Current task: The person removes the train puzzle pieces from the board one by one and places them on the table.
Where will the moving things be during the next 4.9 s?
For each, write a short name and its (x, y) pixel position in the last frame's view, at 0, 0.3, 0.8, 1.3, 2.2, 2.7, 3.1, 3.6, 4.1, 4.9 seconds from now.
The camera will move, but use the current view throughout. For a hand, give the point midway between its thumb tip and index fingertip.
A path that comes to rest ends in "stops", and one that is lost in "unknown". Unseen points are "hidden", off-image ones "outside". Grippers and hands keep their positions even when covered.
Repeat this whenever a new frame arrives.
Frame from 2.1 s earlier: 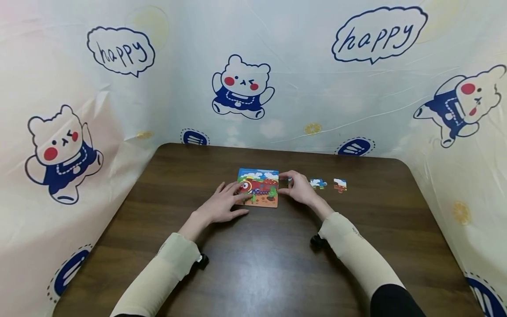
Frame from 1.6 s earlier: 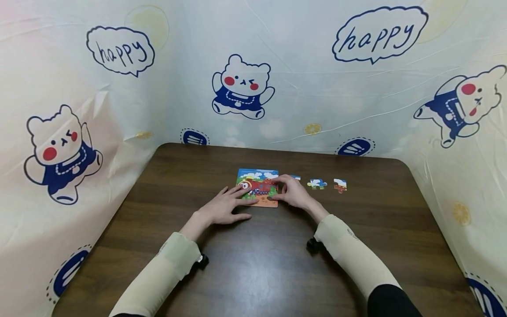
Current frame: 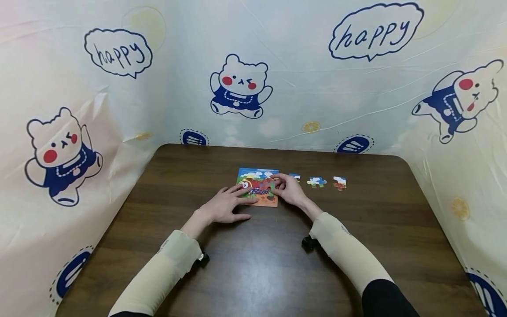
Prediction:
red and green puzzle piece: (271, 186) (271, 185) (274, 186) (290, 189) (332, 198) (340, 204) stops
right hand: (263, 184) (264, 183) (268, 185) (288, 188) (331, 197) (339, 202) (340, 202) (340, 204) (339, 198) (286, 180)

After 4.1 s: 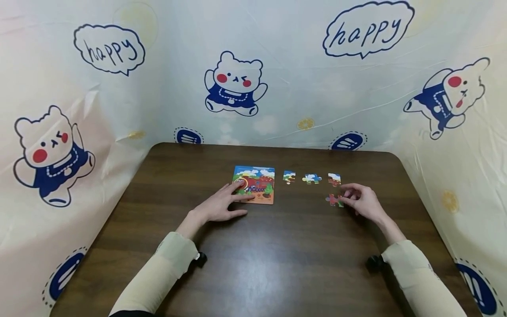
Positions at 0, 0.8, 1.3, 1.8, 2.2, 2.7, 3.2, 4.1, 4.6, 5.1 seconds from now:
right hand: (333, 194) (281, 177) (254, 178) (247, 180) (246, 182) (247, 181) (246, 181) (248, 181) (248, 183) (252, 182)

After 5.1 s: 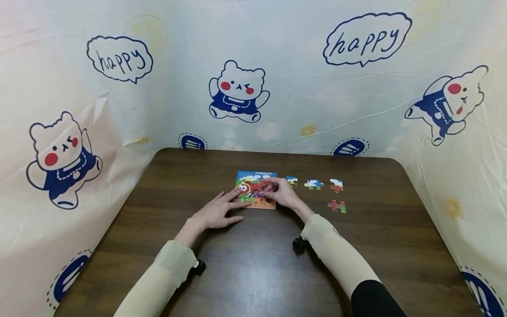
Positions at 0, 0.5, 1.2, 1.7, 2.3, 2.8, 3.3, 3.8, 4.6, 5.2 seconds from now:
red puzzle piece with blue wheels: (257, 188) (262, 187) (284, 192) (307, 199) (316, 203) stops
right hand: (255, 187) (259, 184) (281, 190) (305, 198) (314, 202) (314, 203) (313, 205) (313, 205) (260, 187) (245, 188)

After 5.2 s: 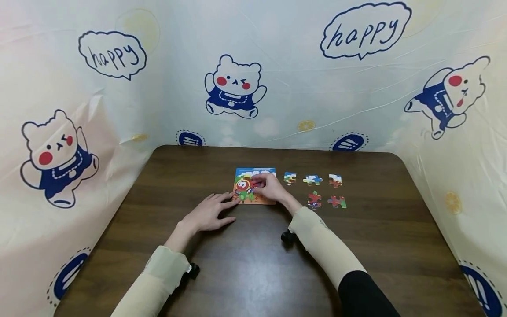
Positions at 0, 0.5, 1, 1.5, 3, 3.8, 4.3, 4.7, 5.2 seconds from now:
puzzle piece with train face: (243, 185) (242, 184) (243, 184) (244, 183) (271, 185) (287, 193) (290, 196) (290, 195) hidden
right hand: (243, 184) (240, 184) (238, 184) (241, 180) (271, 185) (287, 192) (288, 195) (278, 192) (257, 198)

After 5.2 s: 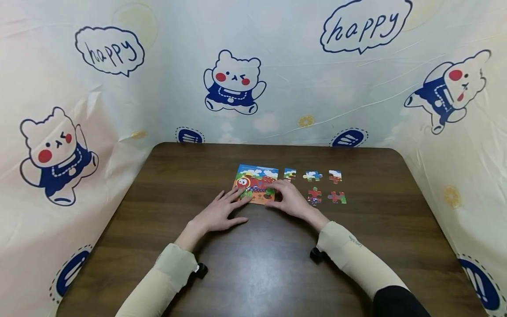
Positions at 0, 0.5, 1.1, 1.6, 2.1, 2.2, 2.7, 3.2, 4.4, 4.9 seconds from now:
orange corner puzzle piece with cactus: (269, 197) (269, 197) (269, 195) (269, 196) (268, 195) (267, 194) (266, 193) (266, 193) (298, 204) (325, 213)
right hand: (257, 195) (256, 194) (257, 193) (257, 193) (257, 193) (257, 193) (255, 193) (254, 192) (289, 203) (317, 211)

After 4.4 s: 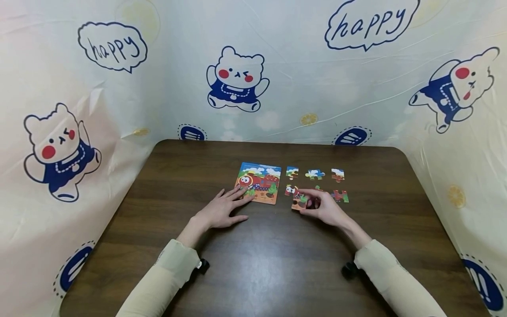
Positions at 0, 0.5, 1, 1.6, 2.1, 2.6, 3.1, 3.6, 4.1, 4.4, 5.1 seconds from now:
orange corner puzzle piece with cactus: (300, 203) (327, 211) (339, 213) stops
orange edge puzzle piece with green patch: (257, 195) (257, 195) (257, 195) (257, 195) (257, 195) (257, 195) (256, 193) (256, 192) (257, 191) (258, 191) (269, 190)
right hand: (291, 201) (319, 210) (329, 212) (332, 213) (313, 196) (272, 187) (251, 187) (252, 189) (250, 190) (250, 190) (265, 189)

